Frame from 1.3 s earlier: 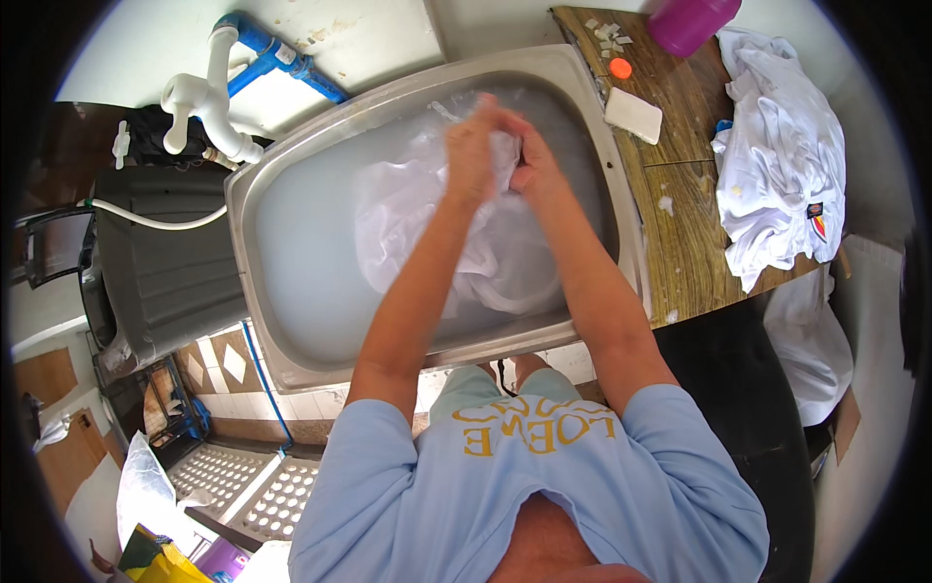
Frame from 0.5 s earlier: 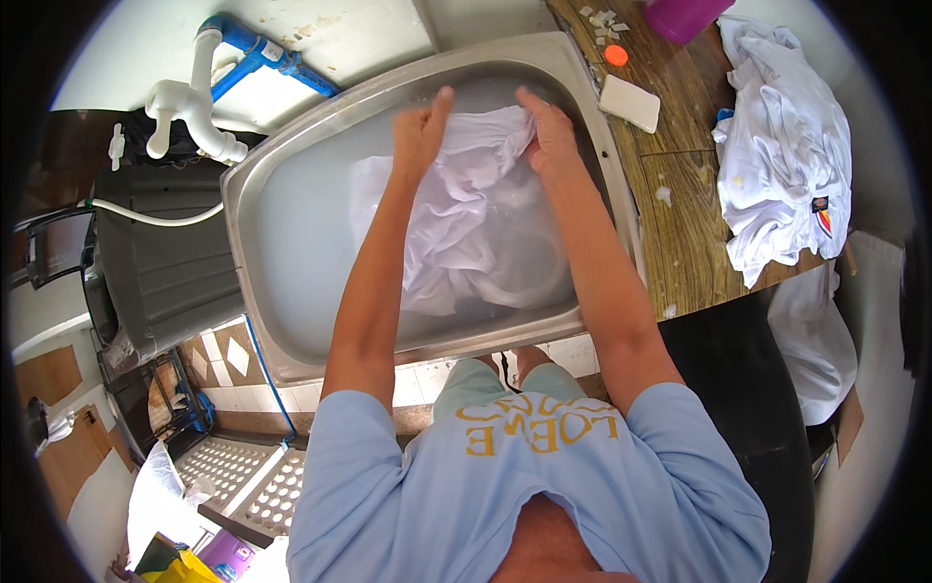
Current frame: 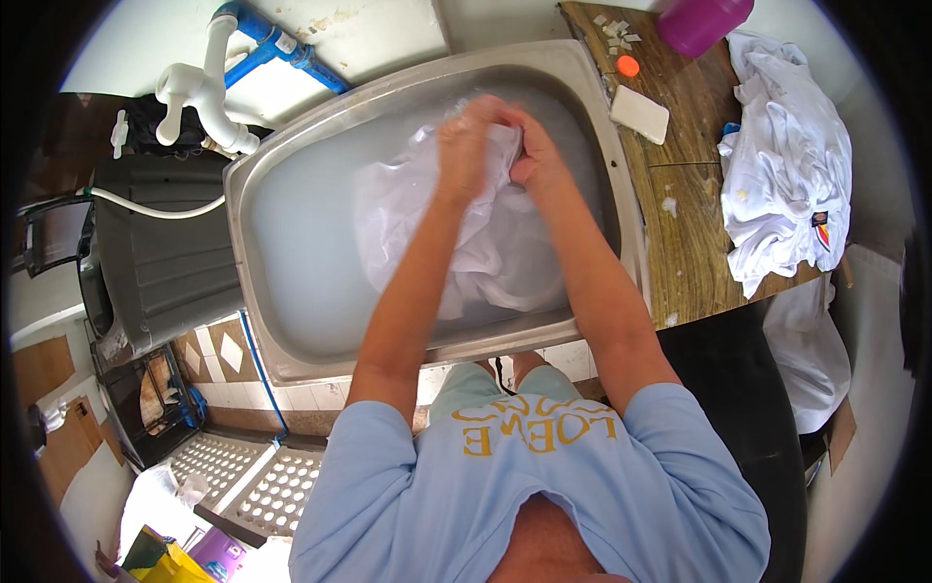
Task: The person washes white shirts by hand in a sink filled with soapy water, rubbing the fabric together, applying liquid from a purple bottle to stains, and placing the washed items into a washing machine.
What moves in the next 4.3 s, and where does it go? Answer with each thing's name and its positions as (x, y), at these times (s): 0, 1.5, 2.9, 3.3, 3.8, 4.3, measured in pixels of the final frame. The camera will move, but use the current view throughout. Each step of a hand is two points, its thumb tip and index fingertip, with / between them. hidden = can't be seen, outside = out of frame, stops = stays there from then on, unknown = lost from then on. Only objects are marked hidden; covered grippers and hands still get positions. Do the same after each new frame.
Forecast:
left hand: (505, 113)/(509, 127) (462, 97)/(455, 117) (404, 130)/(413, 174) (396, 130)/(410, 173) (458, 150)/(460, 149) (460, 149)/(472, 141)
right hand: (510, 100)/(493, 107) (496, 94)/(478, 103) (538, 91)/(512, 119) (543, 91)/(515, 114) (511, 108)/(525, 111) (512, 108)/(522, 112)

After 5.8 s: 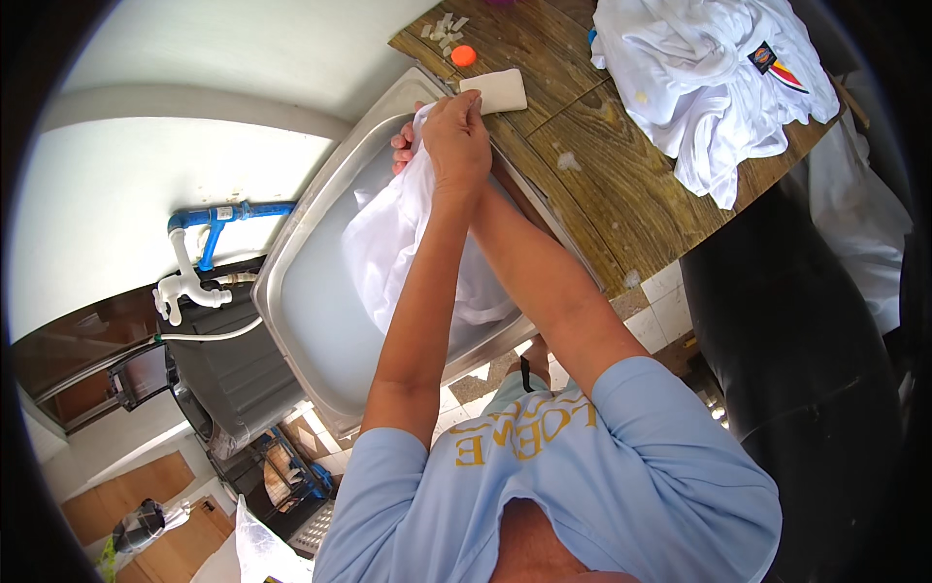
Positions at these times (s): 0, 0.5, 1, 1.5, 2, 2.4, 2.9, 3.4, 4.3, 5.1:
white T-shirt with large Dickies logo: (408, 233) (401, 235) (410, 250) (428, 252) (431, 272) (407, 266) (413, 261) (426, 265) (403, 263) (403, 258)
left hand: (471, 94)/(464, 93) (467, 113)/(463, 108) (354, 195)/(361, 199) (370, 198)/(377, 220) (405, 162)/(411, 172) (407, 154)/(411, 173) (446, 160)/(452, 171) (374, 162)/(381, 194) (444, 172)/(448, 186) (423, 278)/(407, 263)
right hand: (434, 107)/(414, 132) (427, 121)/(407, 129) (387, 151)/(397, 153) (414, 144)/(413, 154) (405, 164)/(397, 171) (413, 163)/(406, 179) (434, 152)/(421, 170) (418, 149)/(420, 169) (426, 172)/(410, 171) (475, 308)/(491, 283)

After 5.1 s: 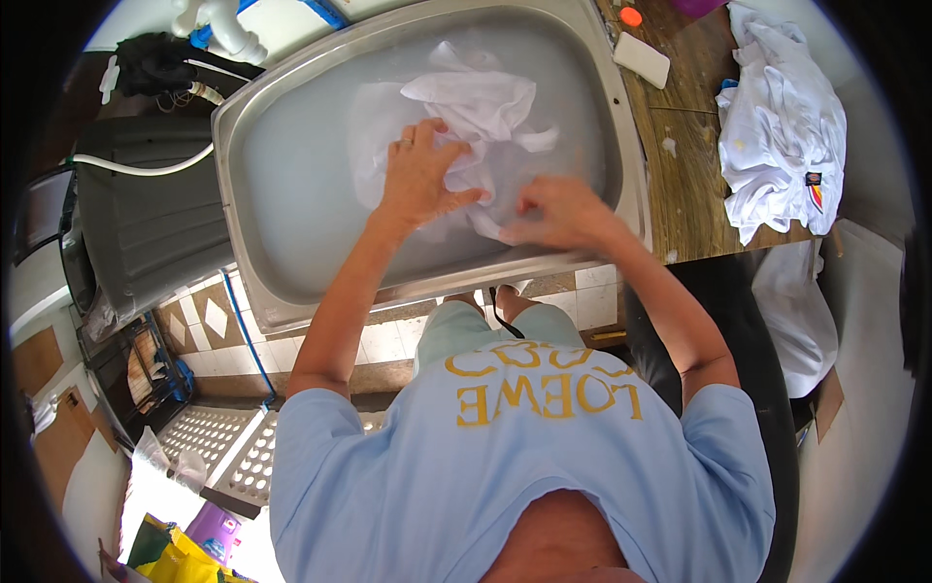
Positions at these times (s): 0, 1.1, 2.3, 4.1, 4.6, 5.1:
white T-shirt with large Dickies logo: (463, 134) (444, 113) (408, 134) hidden (355, 160) (438, 170)
left hand: (473, 165)/(464, 141) (410, 145)/(386, 128) (270, 133)/(304, 123) unknown
right hand: (516, 220)/(533, 204) (528, 81)/(513, 79) (531, 137)/(537, 104) unknown

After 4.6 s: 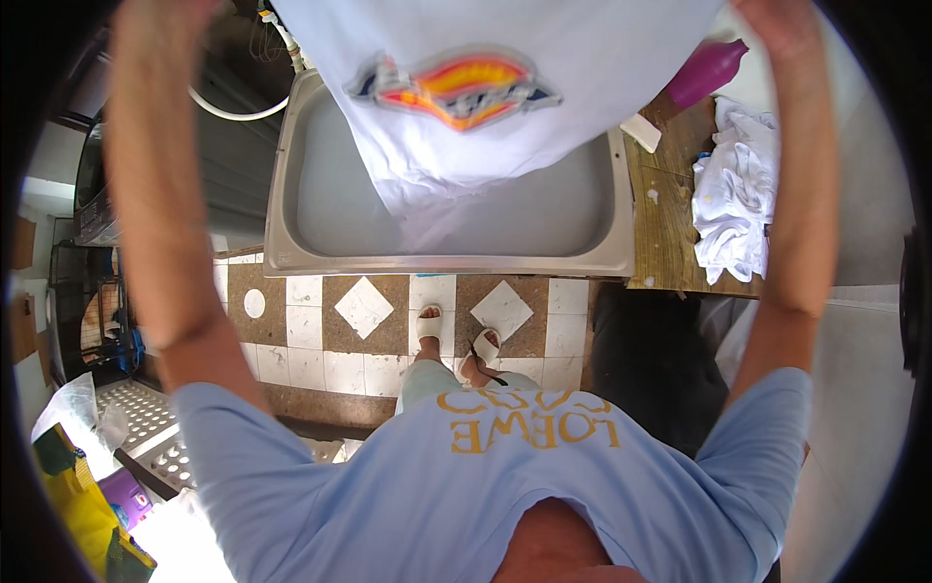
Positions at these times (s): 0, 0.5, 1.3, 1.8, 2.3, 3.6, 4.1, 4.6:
white T-shirt with large Dickies logo: (473, 95) (457, 191) (458, 186) (468, 195) (470, 201) (479, 199) (487, 154) (482, 159)

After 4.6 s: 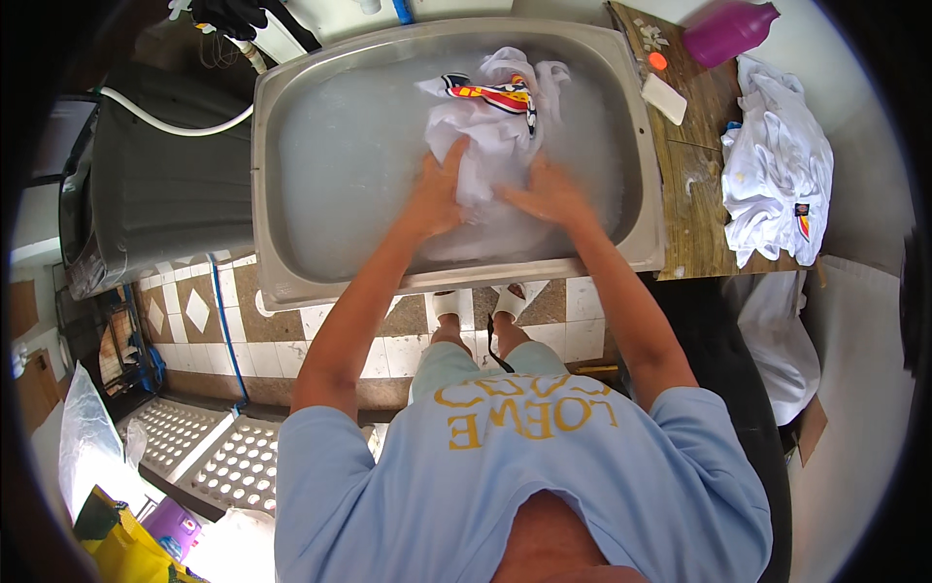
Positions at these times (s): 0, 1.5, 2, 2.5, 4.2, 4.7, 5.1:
white T-shirt with large Dickies logo: (492, 138) (506, 109) (504, 114) (480, 143) (517, 117) (489, 74) (552, 73)
left hand: (476, 205)/(463, 142) (495, 118)/(483, 106) (499, 144)/(485, 135) (467, 88)/(458, 90) (516, 73)/(511, 38) (485, 146)/(443, 42) (482, 73)/(453, 37)
right hand: (505, 189)/(532, 151) (482, 119)/(464, 121) (551, 125)/(561, 133) (565, 94)/(573, 92) (611, 79)/(608, 59) outside (708, 85)/(649, 40)

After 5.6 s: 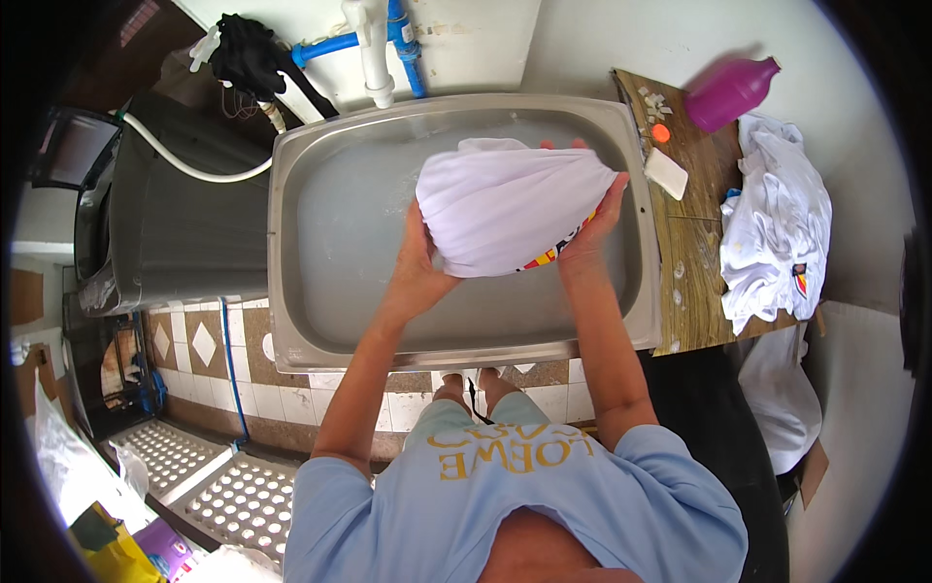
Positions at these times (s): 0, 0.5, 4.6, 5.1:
white T-shirt with large Dickies logo: (513, 207) (502, 209) (62, 244) (96, 253)
left hand: (477, 245)/(445, 183) (478, 189)/(471, 174) (56, 236)/(49, 215) (83, 267)/(87, 246)
right hand: (625, 174)/(572, 142) (553, 148)/(519, 156) (86, 224)/(83, 214) (122, 259)/(125, 243)

